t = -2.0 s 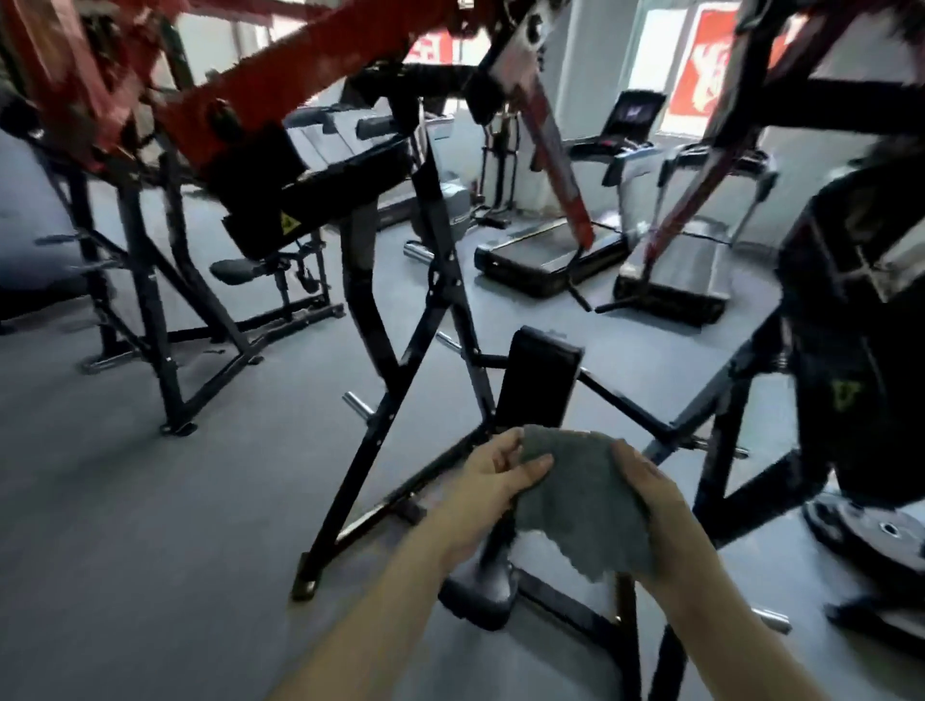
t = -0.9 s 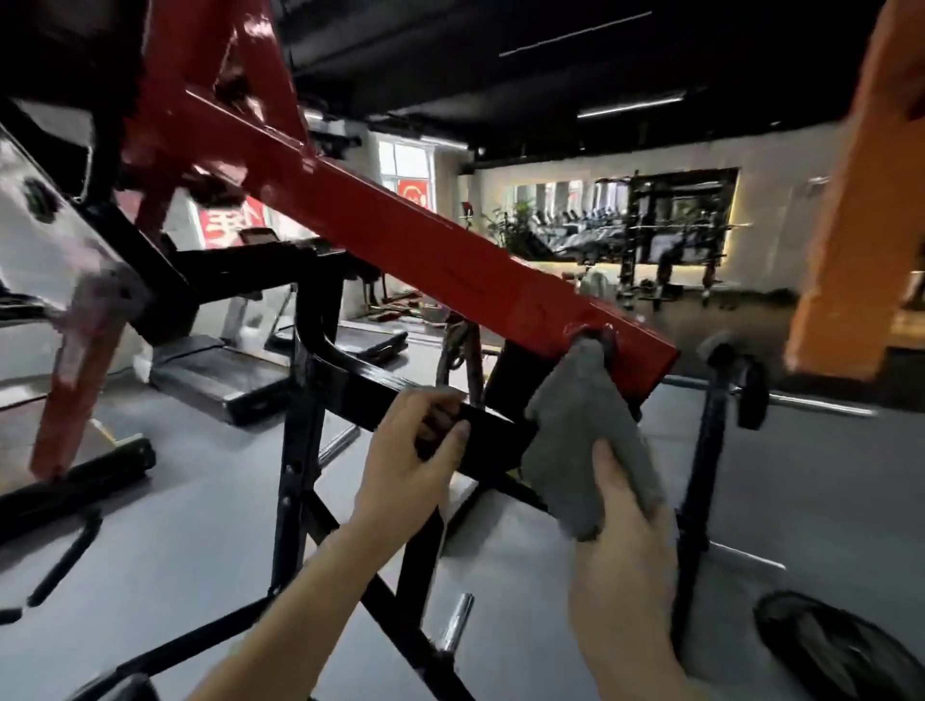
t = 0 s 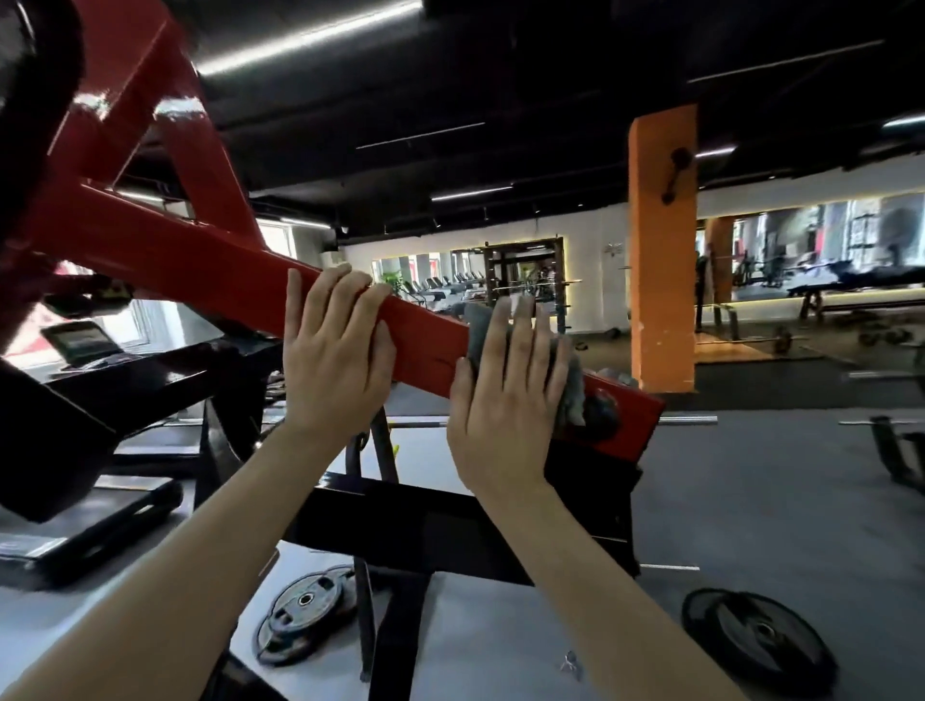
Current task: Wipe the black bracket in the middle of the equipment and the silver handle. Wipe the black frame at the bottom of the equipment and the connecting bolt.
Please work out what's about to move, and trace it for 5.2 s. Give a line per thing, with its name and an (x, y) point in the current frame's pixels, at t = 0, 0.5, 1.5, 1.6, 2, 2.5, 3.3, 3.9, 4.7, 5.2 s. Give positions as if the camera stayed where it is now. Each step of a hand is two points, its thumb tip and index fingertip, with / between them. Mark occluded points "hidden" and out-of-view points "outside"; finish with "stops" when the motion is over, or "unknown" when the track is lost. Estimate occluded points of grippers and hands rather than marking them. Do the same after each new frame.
gray cleaning cloth: (520, 358) (462, 329) (512, 353) (481, 350) (528, 363) (525, 370) (520, 362) (323, 289) (166, 220) (245, 260)
left hand: (376, 318)/(379, 288) (372, 314)/(373, 284) (375, 325)/(379, 291) (372, 323)/(374, 288) (378, 327)/(379, 289) (375, 326)/(385, 289) (323, 330)/(345, 285) (230, 358)/(247, 308) (91, 331)/(90, 336) (70, 308)/(70, 313)
right hand: (473, 359)/(520, 305) (415, 348)/(441, 284) (465, 348)/(485, 288) (433, 341)/(451, 276) (493, 366)/(531, 310) (493, 376)/(525, 315) (479, 384)/(501, 316) (272, 312)/(283, 238) (108, 269)/(90, 183) (199, 310)/(169, 226)

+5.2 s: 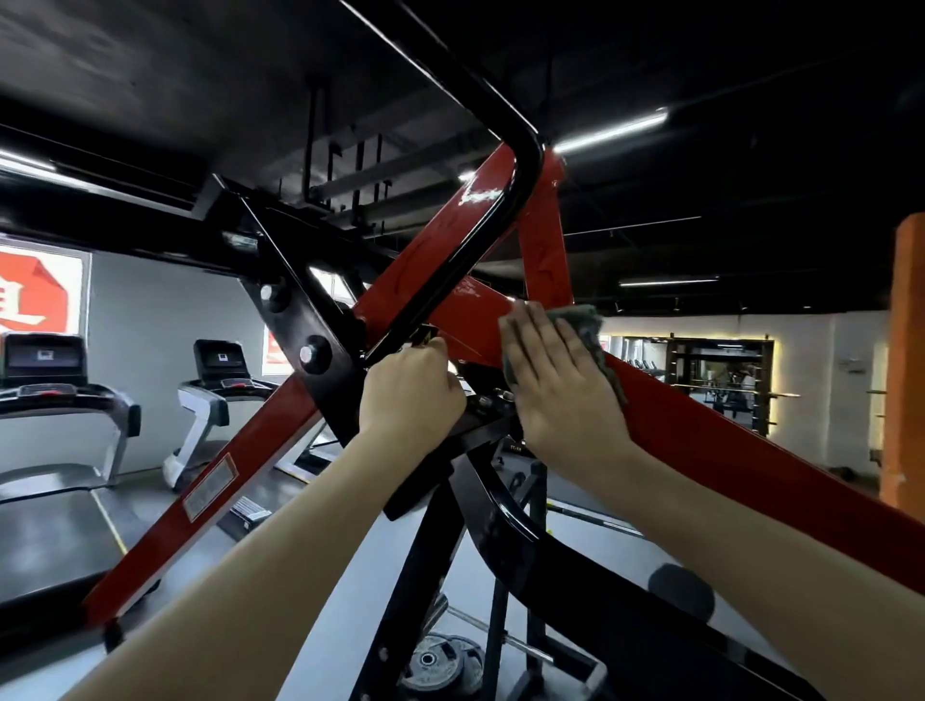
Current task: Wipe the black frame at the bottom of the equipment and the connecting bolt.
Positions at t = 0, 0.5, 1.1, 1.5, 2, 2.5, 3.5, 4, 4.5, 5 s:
gray cleaning cloth: (567, 344) (529, 329) (541, 296) (567, 290) (568, 280) (555, 265) (734, 451) (579, 351) (664, 415) (548, 241)
left hand: (436, 360)/(432, 364) (433, 367)/(427, 366) (493, 366)/(496, 343) (490, 366)/(496, 339) (493, 365)/(499, 305) (491, 364)/(500, 294) (490, 369)/(498, 299) (479, 375)/(499, 306) (513, 405)/(518, 327) (421, 280)/(415, 253)
right hand: (516, 378)/(521, 310) (494, 367)/(491, 298) (537, 311)/(543, 260) (548, 328)/(541, 281) (573, 341)/(547, 303) (563, 322)/(534, 292) (756, 533)/(694, 476) (572, 425)/(540, 375) (641, 479)/(618, 415) (555, 281)/(534, 253)

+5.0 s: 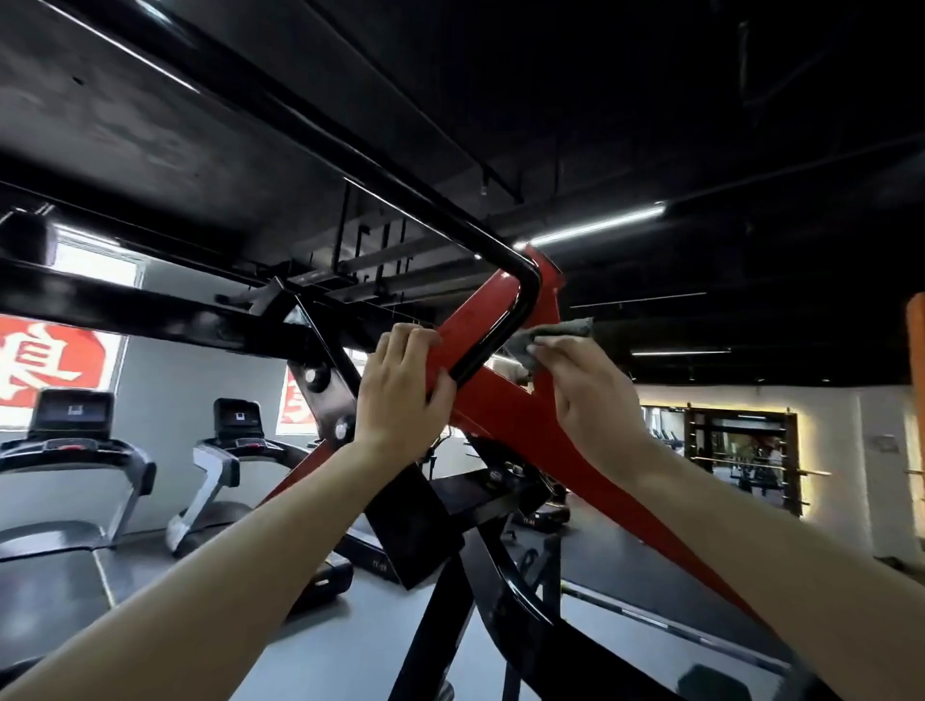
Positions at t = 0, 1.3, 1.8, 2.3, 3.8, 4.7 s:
gray cleaning cloth: (546, 340) (438, 319) (477, 301) (439, 331) (527, 272) (530, 426)
left hand: (442, 370)/(437, 348) (388, 381)/(387, 370) (375, 395)/(371, 362) (373, 397)/(370, 366) (433, 347)/(434, 399) (482, 456)/(474, 424)
right hand: (553, 372)/(535, 349) (420, 367)/(411, 327) (460, 345)/(455, 304) (434, 376)/(427, 336) (514, 315)/(506, 269) (527, 486)/(486, 440)

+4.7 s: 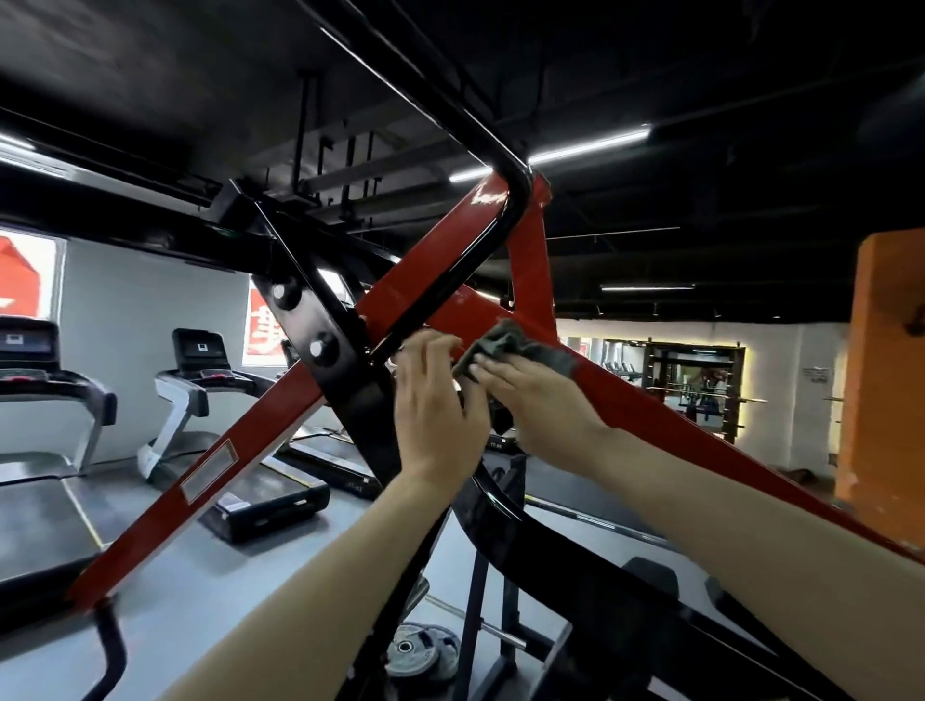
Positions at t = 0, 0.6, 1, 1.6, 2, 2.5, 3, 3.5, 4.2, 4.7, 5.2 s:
gray cleaning cloth: (513, 351) (453, 362) (457, 355) (469, 360) (569, 432) (698, 517) (696, 553) (673, 592) (494, 510) (549, 516) (469, 471)
left hand: (466, 379)/(459, 346) (452, 373)/(433, 371) (450, 345)/(454, 342) (476, 353)/(491, 347) (553, 413)/(568, 409) (702, 519)/(713, 521) (683, 555)/(682, 535) (656, 607)/(646, 599) (468, 526)/(480, 501) (466, 500)/(475, 480) (455, 523)/(476, 510)
right hand: (508, 409)/(468, 365) (551, 374)/(553, 339) (565, 393)/(572, 342) (574, 384)/(570, 338) (687, 428)/(667, 388) (802, 488)/(749, 450) (772, 543)/(763, 494) (667, 636)/(695, 575) (506, 515)/(503, 494) (521, 566)/(508, 533) (465, 473)/(456, 477)

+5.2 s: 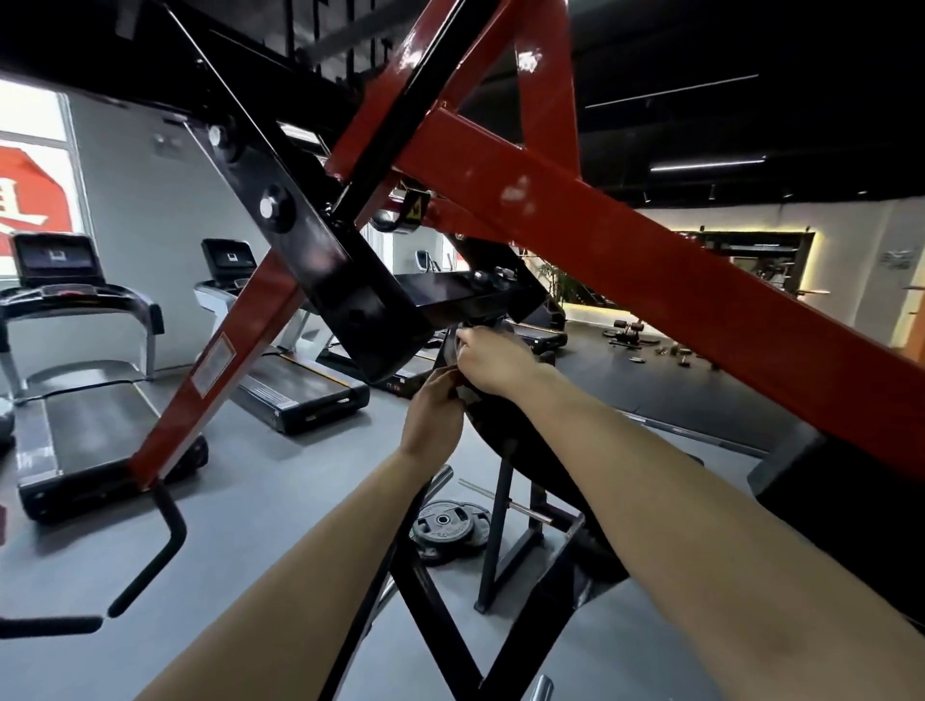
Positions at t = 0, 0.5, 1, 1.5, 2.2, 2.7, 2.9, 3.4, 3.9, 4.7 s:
gray cleaning cloth: (477, 354) (491, 338) (594, 402) (800, 578) (768, 563) (796, 586) (669, 498) (681, 513) (482, 365) (455, 339)
left hand: (461, 408)/(483, 395) (459, 398)/(467, 379) (520, 405)/(537, 381) (715, 497)/(706, 495) (696, 487)/(708, 488) (681, 481)/(696, 480) (588, 458)/(600, 436) (528, 481)/(534, 449) (442, 427)/(452, 408) (403, 379)/(415, 373)
right hand: (472, 356)/(463, 361) (484, 370)/(469, 370) (567, 463)/(535, 413) (847, 656)/(791, 605) (796, 607)/(750, 556) (834, 660)/(779, 586) (674, 562)/(631, 489) (715, 592)/(657, 516) (468, 425)/(467, 373) (439, 389)/(442, 358)

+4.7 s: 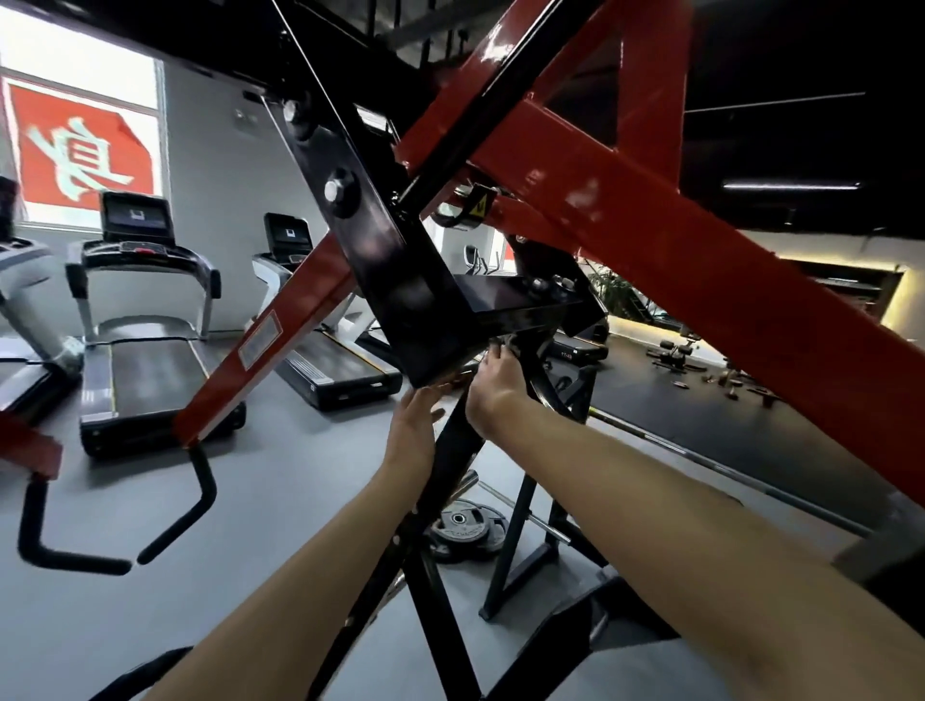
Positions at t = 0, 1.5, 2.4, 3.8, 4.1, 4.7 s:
gray cleaning cloth: (499, 347) (480, 287) (389, 216) (277, 204) (312, 295) (584, 606)
left hand: (443, 385)/(455, 379) (451, 288)/(455, 217) (350, 229)/(368, 210) (251, 213)/(271, 191) (322, 303)/(331, 277) (583, 626)/(568, 586)
right hand: (475, 397)/(482, 365) (479, 279)/(466, 297) (401, 275)/(373, 206) (332, 208)/(310, 202) (374, 277)/(355, 270) (597, 652)/(604, 571)

